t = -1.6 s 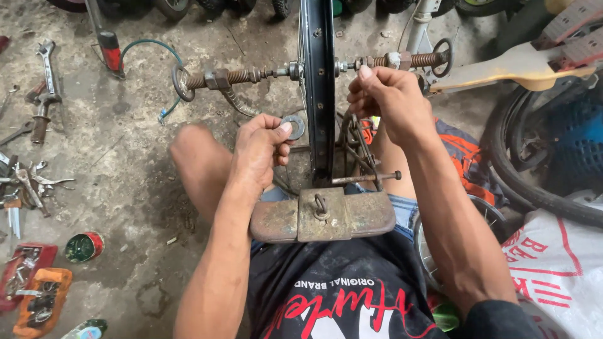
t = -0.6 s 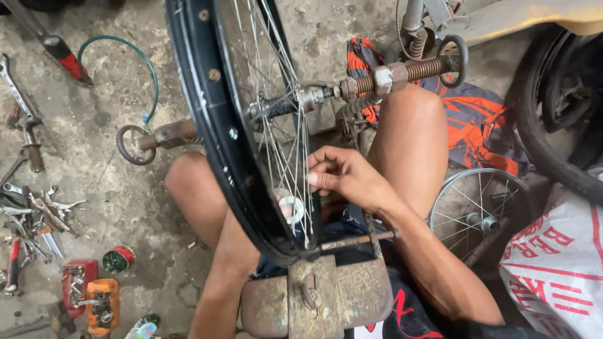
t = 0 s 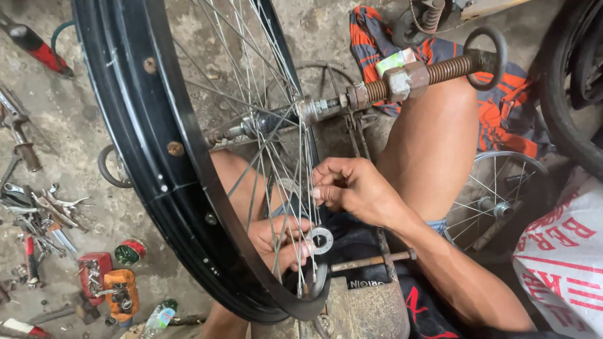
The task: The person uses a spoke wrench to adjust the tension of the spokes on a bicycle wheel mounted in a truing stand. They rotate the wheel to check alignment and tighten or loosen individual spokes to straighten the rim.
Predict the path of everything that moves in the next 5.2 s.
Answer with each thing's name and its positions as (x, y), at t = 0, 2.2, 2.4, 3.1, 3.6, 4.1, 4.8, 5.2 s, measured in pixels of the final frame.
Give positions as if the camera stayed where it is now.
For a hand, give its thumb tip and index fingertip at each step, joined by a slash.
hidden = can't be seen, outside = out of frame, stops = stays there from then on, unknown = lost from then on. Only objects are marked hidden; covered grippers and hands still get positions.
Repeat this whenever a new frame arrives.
round metal spoke wrench: (318, 241) hidden hidden hidden (312, 241) (313, 236) (312, 232) (312, 229)
black-rimmed spoked bicycle wheel: (245, 127) (247, 120) (247, 120) (250, 123) (250, 125) (259, 124) (250, 127) (253, 126)
right hand: (314, 192)/(314, 188) (304, 232)/(333, 236) (303, 233)/(333, 237) (306, 228)/(337, 246) (319, 247)/(307, 230) (320, 249)/(300, 232) (317, 245)/(309, 226) (320, 235)/(316, 220)

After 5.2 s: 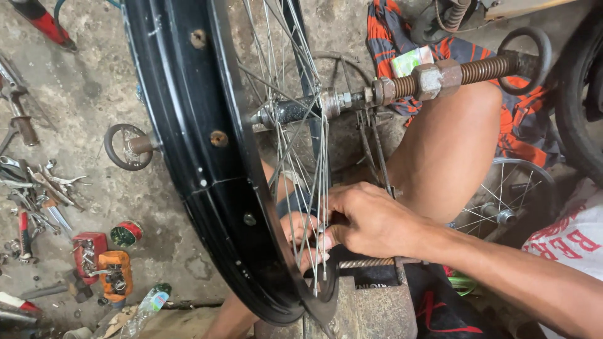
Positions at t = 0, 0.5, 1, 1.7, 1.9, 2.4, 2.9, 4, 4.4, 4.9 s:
black-rimmed spoked bicycle wheel: (261, 115) (258, 116) (261, 115) (271, 110) (270, 111) (264, 111) (266, 106) (314, 106) (314, 110) (278, 104)
left hand: (329, 254)/(314, 235) (321, 249)/(317, 225) (313, 250)/(310, 221) (311, 245)/(299, 213) (314, 241)/(288, 190) outside/(309, 278) unknown
right hand: (329, 238)/(325, 221) (326, 234)/(339, 222) (320, 236)/(339, 227) (299, 224)/(345, 238) (303, 229)/(346, 242) (334, 249)/(342, 244) (330, 246)/(343, 250) (333, 234)/(325, 223) (339, 232)/(321, 214) (328, 241)/(320, 226)

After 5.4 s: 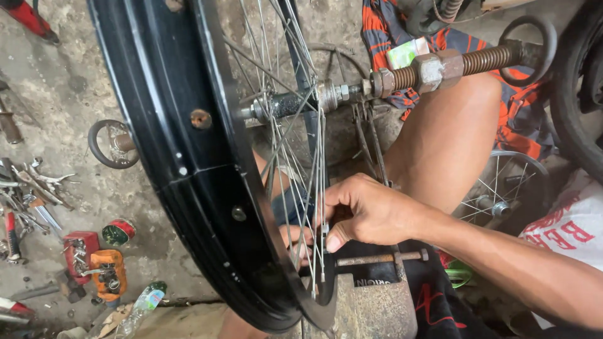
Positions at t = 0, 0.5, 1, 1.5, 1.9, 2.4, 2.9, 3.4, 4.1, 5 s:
round metal spoke wrench: (324, 235) (326, 229) (326, 209) (325, 223) (324, 236) (326, 229) (326, 231) (323, 230) (323, 231) (307, 254)
black-rimmed spoked bicycle wheel: (256, 109) (255, 113) (254, 117) (253, 116) (252, 117) (256, 115) (251, 115) (250, 112) (247, 113) (244, 113)
left hand: (304, 242)/(311, 242) (302, 243)/(309, 238) (292, 243)/(301, 228) (284, 223)/(290, 224) (290, 241)/(283, 217) (294, 244)/(288, 217) (302, 250)/(306, 237) (310, 251)/(317, 240) (314, 244)/(312, 223) (297, 256)/(289, 239)
right hand: (329, 249)/(322, 229) (331, 242)/(322, 220) (331, 220)/(320, 203) (333, 170)/(323, 158) (333, 250)/(319, 231) (332, 248)/(322, 230) (329, 249)/(322, 230) (326, 241)/(321, 221) (332, 231)/(325, 224) (321, 212)/(312, 211)

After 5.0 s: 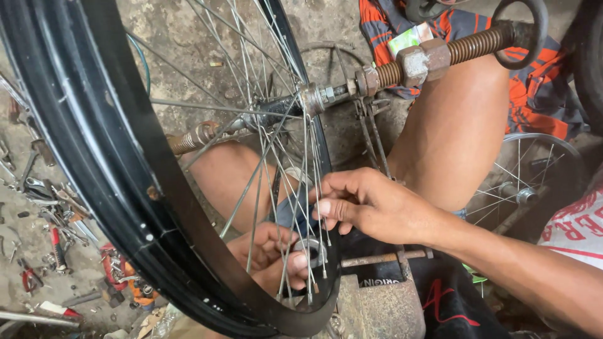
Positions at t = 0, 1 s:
left hand: (300, 255)/(293, 239) (308, 253)/(307, 243)
right hand: (317, 210)/(310, 210) (314, 219)/(322, 217)

